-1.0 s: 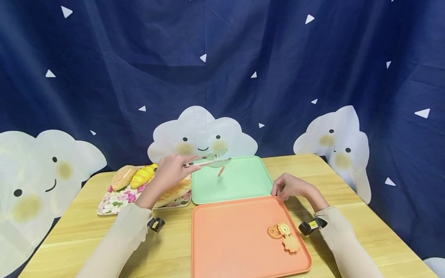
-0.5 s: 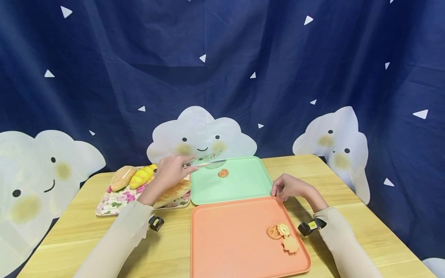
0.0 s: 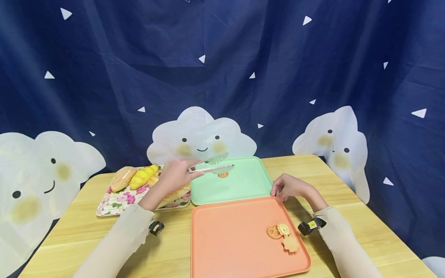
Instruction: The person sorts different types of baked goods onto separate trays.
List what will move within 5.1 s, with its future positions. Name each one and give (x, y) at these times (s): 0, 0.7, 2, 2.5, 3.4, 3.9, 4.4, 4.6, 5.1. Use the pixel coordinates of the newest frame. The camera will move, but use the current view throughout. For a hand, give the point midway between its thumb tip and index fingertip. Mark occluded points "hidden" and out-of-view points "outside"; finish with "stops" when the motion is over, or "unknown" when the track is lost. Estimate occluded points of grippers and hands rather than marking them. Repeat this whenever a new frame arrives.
metal serving tongs: (204, 168) (255, 211) (261, 215) (254, 206) (214, 172) (197, 164) stops
pale round swirl cookie: (284, 229) (284, 229) (282, 221) (273, 208) (230, 169) (211, 158) (206, 160) (206, 162) (205, 164)
left hand: (202, 168) (252, 212) (259, 217) (249, 209) (210, 175) (193, 166) (190, 166) (191, 167) (192, 170)

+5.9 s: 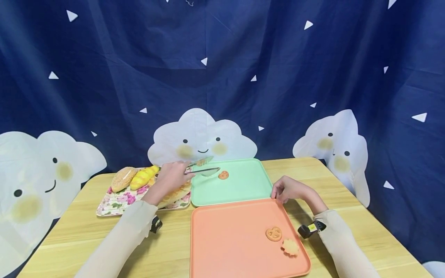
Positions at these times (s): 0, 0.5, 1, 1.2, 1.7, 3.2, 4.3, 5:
metal serving tongs: (196, 168) (194, 169) (197, 175) (201, 176) (222, 196) (254, 221) (244, 214) (229, 202)
pale round swirl cookie: (202, 164) (204, 168) (207, 173) stops
pretzel-shaped cookie: (273, 234) (273, 234) (273, 234) (273, 234) (273, 234) (272, 229) (263, 217) (245, 221)
left hand: (192, 171) (190, 173) (194, 177) (199, 178) (220, 197) (249, 224) (241, 216) (227, 205)

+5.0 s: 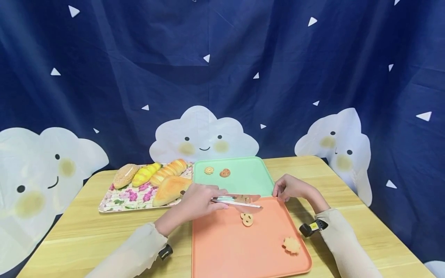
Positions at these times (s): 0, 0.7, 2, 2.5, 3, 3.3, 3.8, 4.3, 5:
metal serving tongs: (230, 200) (229, 210) (217, 189) (201, 178) (195, 176) (196, 178) (196, 178) (196, 178) (200, 179)
pretzel-shaped cookie: (247, 219) (246, 216) (235, 190) (215, 175) (206, 174) (205, 176) (205, 176) (202, 176) (207, 182)
left hand: (229, 203) (227, 211) (215, 192) (198, 180) (193, 177) (193, 179) (193, 179) (192, 179) (197, 182)

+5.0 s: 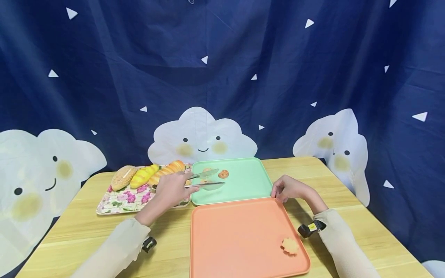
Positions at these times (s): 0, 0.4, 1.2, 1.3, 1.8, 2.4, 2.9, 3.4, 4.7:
metal serving tongs: (198, 180) (217, 192) (255, 226) (257, 228) (264, 233) (265, 234) (266, 233) (267, 234) (252, 230)
scalloped leaf-shaped cookie: (290, 246) (290, 246) (290, 246) (290, 246) (290, 246) (289, 242) (290, 245) (289, 243) (274, 238)
left hand: (195, 183) (217, 195) (254, 228) (256, 231) (262, 235) (262, 236) (262, 235) (263, 235) (249, 231)

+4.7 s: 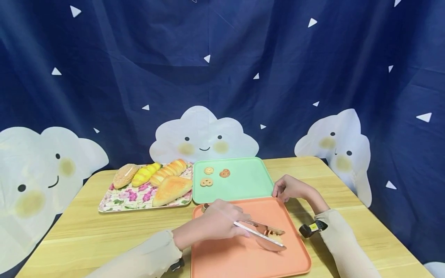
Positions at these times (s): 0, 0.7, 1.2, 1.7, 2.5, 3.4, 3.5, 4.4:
metal serving tongs: (253, 229) (243, 214) (228, 190) (215, 174) (208, 175) stops
scalloped leaf-shaped cookie: (275, 238) (266, 220) (254, 192) (236, 172) (224, 175) (221, 177) (221, 177) hidden
left hand: (251, 230) (241, 216) (227, 192) (213, 177) (204, 178) stops

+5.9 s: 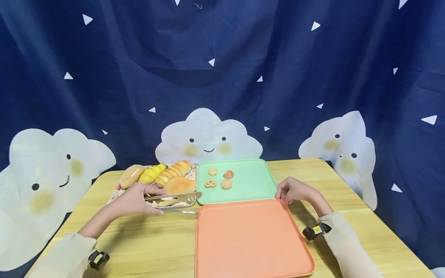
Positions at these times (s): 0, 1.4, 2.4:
metal serving tongs: (167, 202) (156, 221) (157, 221)
left hand: (163, 206) (155, 221) (153, 223)

